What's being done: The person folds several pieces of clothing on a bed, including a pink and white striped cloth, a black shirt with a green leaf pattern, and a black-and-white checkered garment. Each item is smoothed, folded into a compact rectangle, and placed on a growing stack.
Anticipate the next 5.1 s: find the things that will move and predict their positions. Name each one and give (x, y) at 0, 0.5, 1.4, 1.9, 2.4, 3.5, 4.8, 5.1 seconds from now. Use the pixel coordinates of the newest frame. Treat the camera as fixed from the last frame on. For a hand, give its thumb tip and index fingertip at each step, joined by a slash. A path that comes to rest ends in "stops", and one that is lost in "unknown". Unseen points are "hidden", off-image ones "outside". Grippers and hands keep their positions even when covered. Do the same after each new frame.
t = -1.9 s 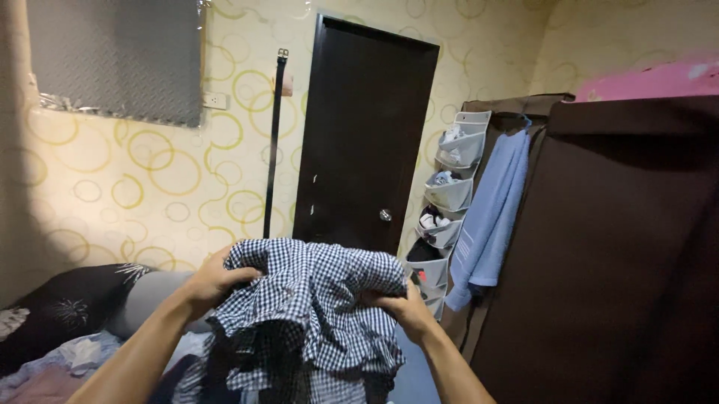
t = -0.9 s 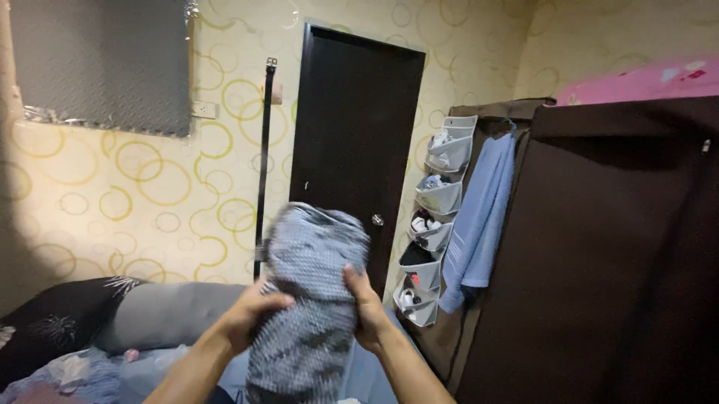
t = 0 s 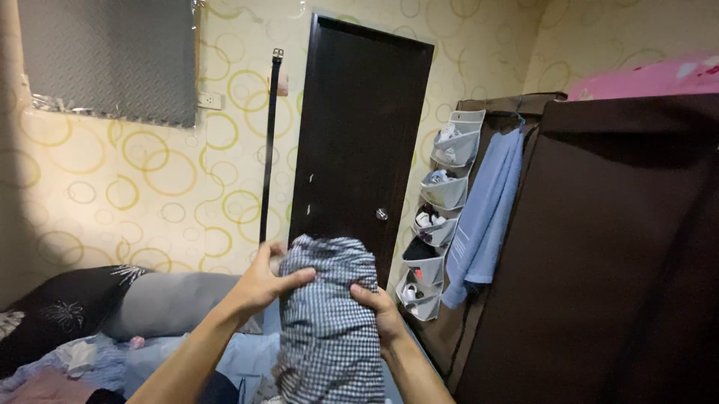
black-and-white checkered garment: (329, 320) (315, 342) (280, 342) (277, 333) (260, 335) (221, 319) (201, 403) (212, 394)
left hand: (310, 274)/(285, 245) (316, 331)/(325, 307) (267, 299)/(267, 288) (250, 283)/(255, 283) (230, 280)/(237, 283) (170, 282)/(185, 295) (225, 394)/(212, 372) (221, 400)/(215, 372)
right hand: (353, 286)/(336, 279) (327, 330)/(319, 292) (282, 305)/(280, 282) (302, 325)/(280, 315) (283, 318)/(266, 303) (278, 297)/(285, 291) (260, 374)/(286, 353) (227, 372)/(246, 344)

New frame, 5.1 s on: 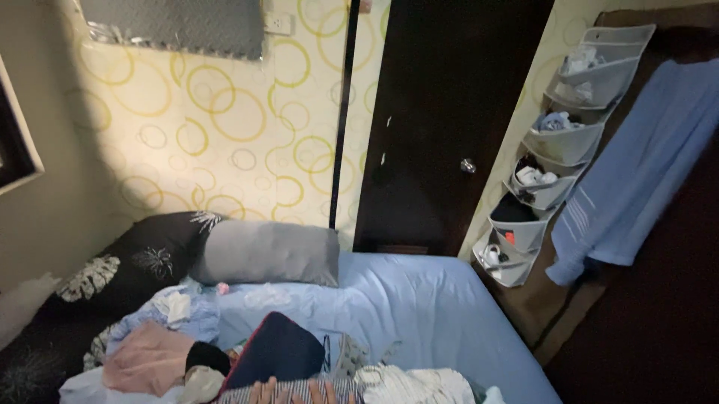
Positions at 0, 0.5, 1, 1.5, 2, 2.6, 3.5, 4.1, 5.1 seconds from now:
black-and-white checkered garment: (294, 395) outside outside outside outside outside outside outside hidden
left hand: (302, 397)/(294, 361) (280, 400)/(266, 366) (278, 399)/(260, 366) outside/(249, 367) outside/(188, 390) outside outside outside outside
right hand: (311, 375)/(328, 341) (307, 399)/(319, 362) (309, 400)/(321, 360) (295, 401)/(309, 357) outside/(264, 376) outside outside outside/(116, 387) outside/(136, 396)

